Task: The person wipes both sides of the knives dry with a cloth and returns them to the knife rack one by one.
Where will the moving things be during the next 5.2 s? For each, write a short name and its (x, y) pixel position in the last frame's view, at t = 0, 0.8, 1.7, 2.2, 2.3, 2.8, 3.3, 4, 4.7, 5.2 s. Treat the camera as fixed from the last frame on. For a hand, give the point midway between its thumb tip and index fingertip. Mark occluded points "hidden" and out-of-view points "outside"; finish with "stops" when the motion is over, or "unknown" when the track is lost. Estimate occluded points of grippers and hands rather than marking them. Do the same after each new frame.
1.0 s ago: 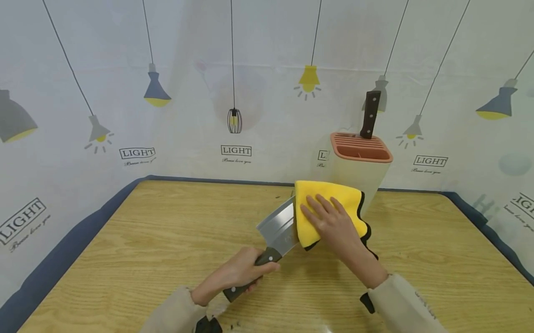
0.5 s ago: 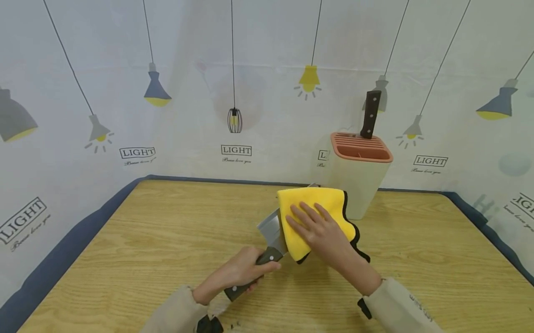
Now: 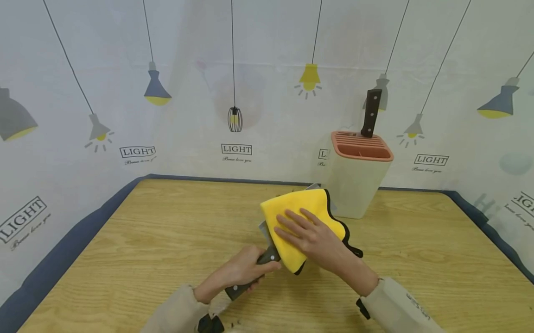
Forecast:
steel cleaver with dark handle: (273, 248) (269, 258) (278, 240) (278, 238) (278, 237) (277, 238) (277, 240) (277, 241) (273, 247) (270, 255)
yellow cloth with black trim: (301, 225) (294, 228) (309, 215) (322, 207) (325, 205) (332, 200) (335, 201) (322, 208) (299, 220) (294, 221)
right hand: (287, 231) (281, 237) (293, 219) (305, 207) (307, 206) (313, 201) (315, 200) (303, 208) (281, 222) (277, 228)

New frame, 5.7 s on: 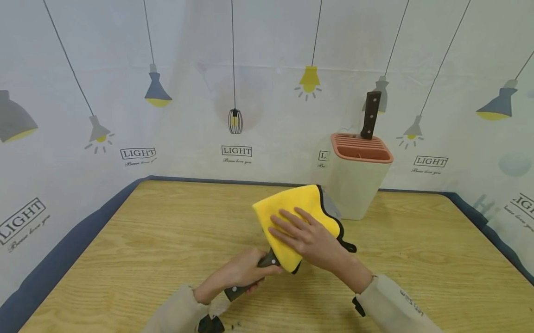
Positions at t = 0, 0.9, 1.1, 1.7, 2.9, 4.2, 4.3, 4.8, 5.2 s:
steel cleaver with dark handle: (271, 257) (281, 242) (281, 242) (280, 242) (277, 238) (270, 244) (272, 241) (277, 235) (278, 235)
yellow cloth with black trim: (295, 222) (315, 212) (321, 211) (336, 203) (314, 218) (301, 224) (305, 223) (319, 215) (331, 206)
right hand: (279, 228) (299, 214) (304, 210) (318, 202) (297, 219) (285, 230) (288, 227) (302, 215) (313, 207)

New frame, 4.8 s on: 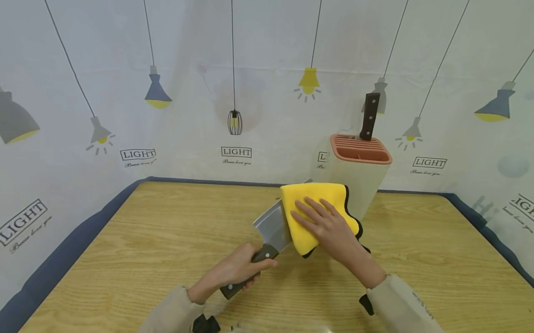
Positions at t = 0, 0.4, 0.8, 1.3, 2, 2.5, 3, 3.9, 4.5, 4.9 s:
yellow cloth with black trim: (318, 216) (330, 207) (335, 205) (324, 214) (310, 227) (301, 231) (303, 228) (327, 215) (342, 209) (344, 208)
left hand: (274, 260) (275, 261) (276, 260) (275, 260) (271, 261) (271, 262) (269, 262) (268, 266) (265, 263) (264, 264)
right hand: (301, 216) (313, 208) (316, 206) (307, 214) (293, 228) (284, 234) (287, 233) (313, 214) (324, 208) (328, 209)

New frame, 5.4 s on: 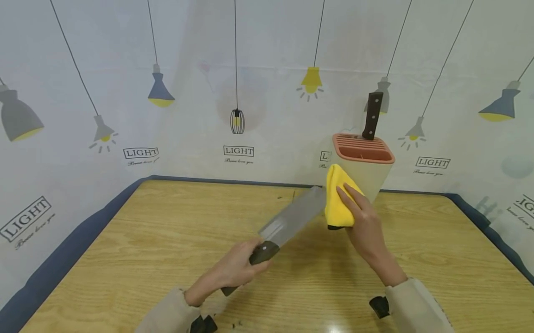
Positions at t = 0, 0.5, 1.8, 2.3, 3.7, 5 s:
steel cleaver with dark handle: (278, 235) (277, 227) (269, 234) (278, 232) (280, 230) (265, 231)
yellow cloth with black trim: (343, 197) (327, 204) (304, 223) (319, 212) (328, 206) (302, 224)
right hand: (336, 199) (315, 206) (285, 229) (299, 212) (308, 207) (284, 229)

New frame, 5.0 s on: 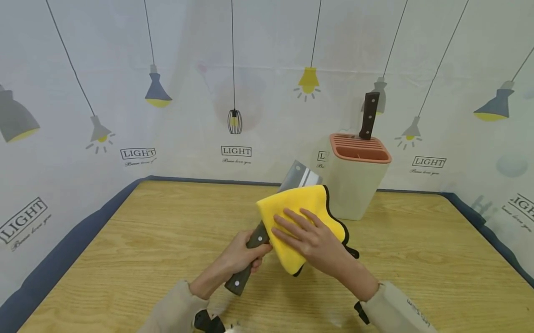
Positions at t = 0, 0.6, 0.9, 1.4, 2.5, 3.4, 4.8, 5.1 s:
steel cleaver with dark handle: (263, 230) (274, 226) (275, 227) (276, 228) (274, 225) (260, 229) (273, 226) (273, 228)
yellow cloth with black trim: (300, 224) (316, 209) (325, 200) (336, 196) (318, 213) (299, 228) (325, 206) (333, 199)
right hand: (281, 229) (298, 211) (307, 203) (316, 197) (298, 213) (281, 233) (306, 207) (314, 201)

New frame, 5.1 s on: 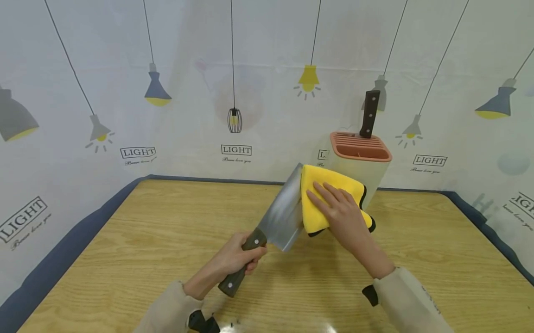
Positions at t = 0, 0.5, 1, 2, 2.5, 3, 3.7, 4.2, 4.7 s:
steel cleaver with dark handle: (273, 227) (274, 227) (274, 224) (262, 217) (265, 216) (270, 217) (274, 224) stops
yellow cloth with black trim: (333, 198) (341, 198) (332, 205) (305, 226) (307, 223) (319, 210) (339, 194) (340, 198) (326, 209)
left hand: (267, 247) (268, 247) (268, 245) (268, 234) (268, 235) (267, 238) (268, 246) stops
right hand: (314, 200) (321, 197) (311, 205) (288, 229) (292, 227) (303, 211) (319, 197) (319, 198) (307, 208)

